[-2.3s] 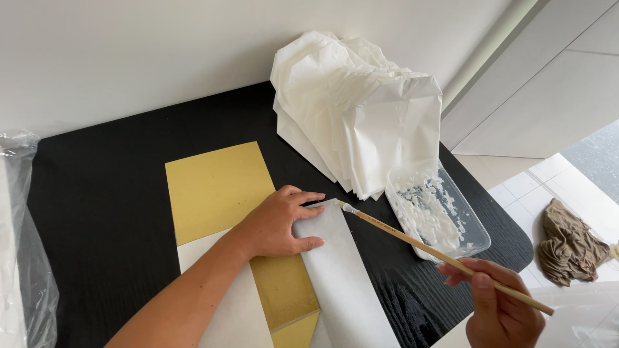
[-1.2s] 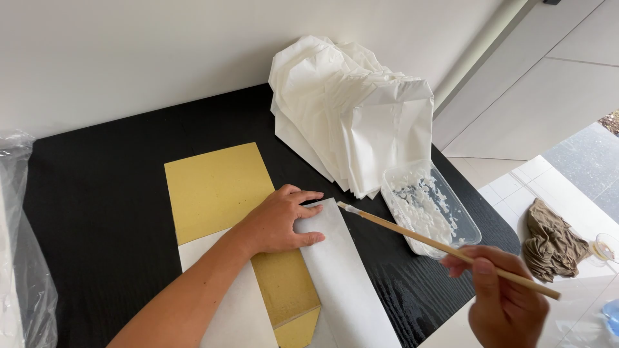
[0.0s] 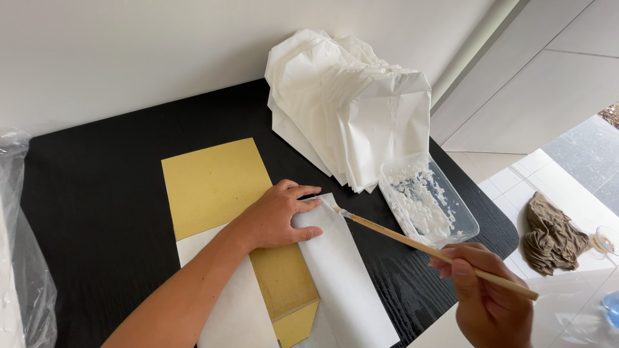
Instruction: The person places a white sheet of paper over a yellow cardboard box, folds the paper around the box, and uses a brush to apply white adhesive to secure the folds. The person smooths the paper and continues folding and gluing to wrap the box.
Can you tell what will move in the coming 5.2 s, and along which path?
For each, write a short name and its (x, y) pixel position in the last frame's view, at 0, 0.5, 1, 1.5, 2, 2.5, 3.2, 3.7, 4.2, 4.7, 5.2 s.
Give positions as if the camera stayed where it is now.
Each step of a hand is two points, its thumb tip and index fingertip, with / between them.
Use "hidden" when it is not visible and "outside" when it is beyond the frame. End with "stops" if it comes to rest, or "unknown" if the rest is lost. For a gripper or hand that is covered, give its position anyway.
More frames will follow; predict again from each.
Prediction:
long wooden glue brush: (435, 253) (444, 268) (436, 272) (558, 272) (544, 245) (483, 283) (487, 336) (456, 326) (467, 328) outside (454, 332)
white paper sheet: (290, 282) (291, 283) (289, 286) (287, 271) (295, 249) (287, 280) (284, 290) stops
right hand: (461, 261)/(446, 253) (468, 278)/(452, 271) (462, 285)/(444, 276) (599, 287)/(576, 277) (591, 262)/(571, 255) (518, 293)/(496, 284) outside/(497, 339) outside/(474, 340) outside/(482, 341) outside outside/(464, 346)

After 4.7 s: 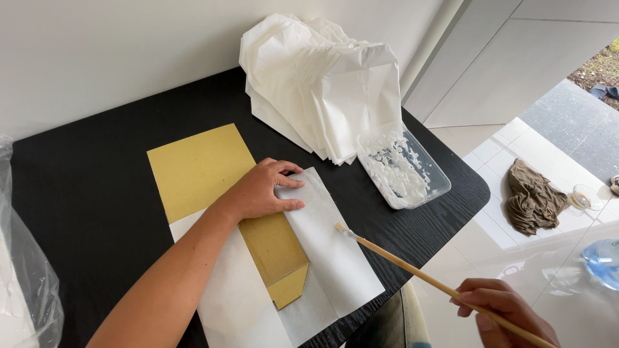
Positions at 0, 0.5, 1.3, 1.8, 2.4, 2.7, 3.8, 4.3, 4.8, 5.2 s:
long wooden glue brush: (445, 288) (431, 275) (461, 331) (526, 316) (496, 212) (490, 208) (475, 307) (506, 322) (503, 325) (471, 266)
white paper sheet: (278, 261) (277, 261) (275, 263) (275, 262) (289, 231) (287, 230) (275, 264) stops
left hand: (303, 206)/(304, 186) (303, 205)/(304, 187) (303, 204)/(305, 185) (304, 204)/(306, 184) (297, 191)/(301, 174) (298, 193)/(301, 176) (300, 200)/(303, 175) stops
right hand: (474, 309)/(456, 299) (457, 289)/(441, 286) outside outside (526, 220)/(507, 213) (525, 218)/(508, 211) (522, 332)/(504, 316) outside/(542, 338) outside/(539, 339) (527, 282)/(510, 277)

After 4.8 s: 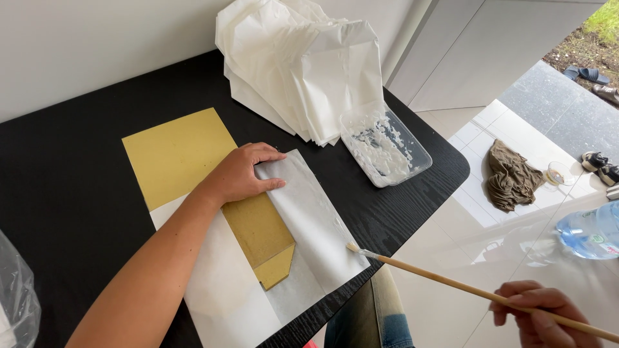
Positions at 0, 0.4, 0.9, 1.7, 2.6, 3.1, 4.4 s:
long wooden glue brush: (481, 293) (451, 241) (470, 247) (489, 280) (492, 311) (490, 311) (466, 278)
right hand: (533, 312)/(513, 303) (503, 252)/(487, 249) (534, 252)/(516, 248) (531, 291)/(508, 282) (547, 329)/(517, 318) (553, 328)/(521, 319) (536, 304)/(510, 307)

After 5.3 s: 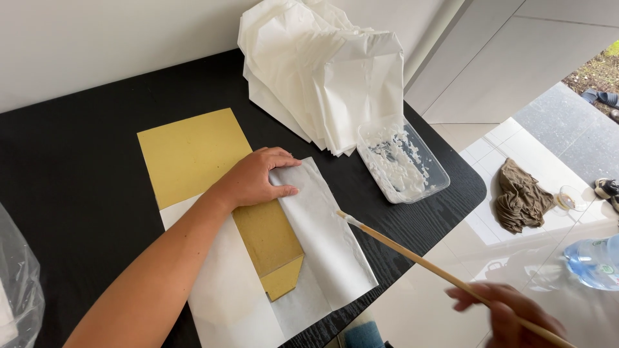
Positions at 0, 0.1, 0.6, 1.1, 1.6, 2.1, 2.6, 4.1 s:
long wooden glue brush: (455, 281) (441, 275) (460, 280) (453, 317) (484, 279) (408, 206) (399, 210) (416, 246)
right hand: (502, 299)/(474, 289) (476, 290)/(456, 280) (512, 310)/(487, 288) outside/(495, 325) (546, 322)/(524, 297) (436, 214)/(422, 208) (423, 214)/(409, 212) (442, 257)/(424, 247)

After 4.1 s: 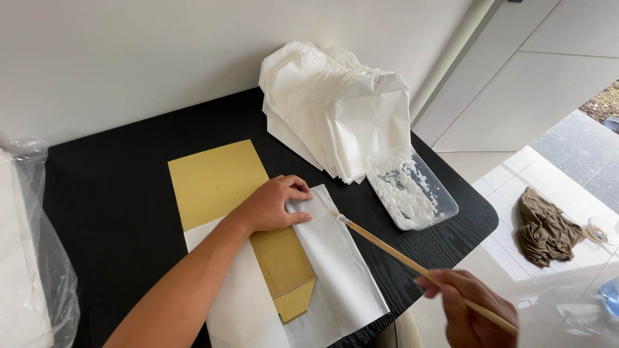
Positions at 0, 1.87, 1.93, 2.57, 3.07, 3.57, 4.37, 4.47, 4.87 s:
long wooden glue brush: (424, 272) (546, 302) (540, 297) (463, 251) stops
white paper sheet: (285, 271) (285, 273) (284, 275) (285, 278) (285, 278) (289, 279) (290, 286) stops
left hand: (310, 219)/(312, 200) (313, 207)/(314, 195) (312, 207)/(313, 196) (301, 182)/(307, 180) (303, 197)/(303, 188) (244, 289)/(213, 249) (274, 304)/(260, 251) (273, 306)/(260, 252) (256, 279)/(236, 240)
right hand: (449, 283)/(432, 274) outside/(614, 338) (583, 326)/(562, 306) (442, 316)/(438, 328) outside/(362, 318) (379, 315)/(360, 314) (364, 281)/(352, 253) (360, 273)/(349, 246) (336, 253)/(326, 235)

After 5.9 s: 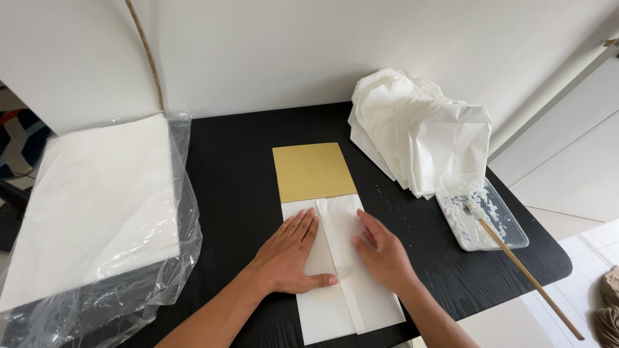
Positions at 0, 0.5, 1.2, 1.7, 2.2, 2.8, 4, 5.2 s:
left hand: (338, 279)/(317, 217) (340, 283)/(319, 215) (317, 249)/(315, 216) (327, 245)/(314, 213) (331, 243)/(327, 216) (325, 230)/(324, 213) (311, 231)/(311, 205) (316, 284)/(302, 239)
right hand: (355, 239)/(360, 212) (323, 211)/(330, 184) (326, 260)/(327, 227) outside/(317, 299) outside/(327, 322) (327, 233)/(329, 209) (339, 233)/(338, 204) (362, 338)/(362, 278)

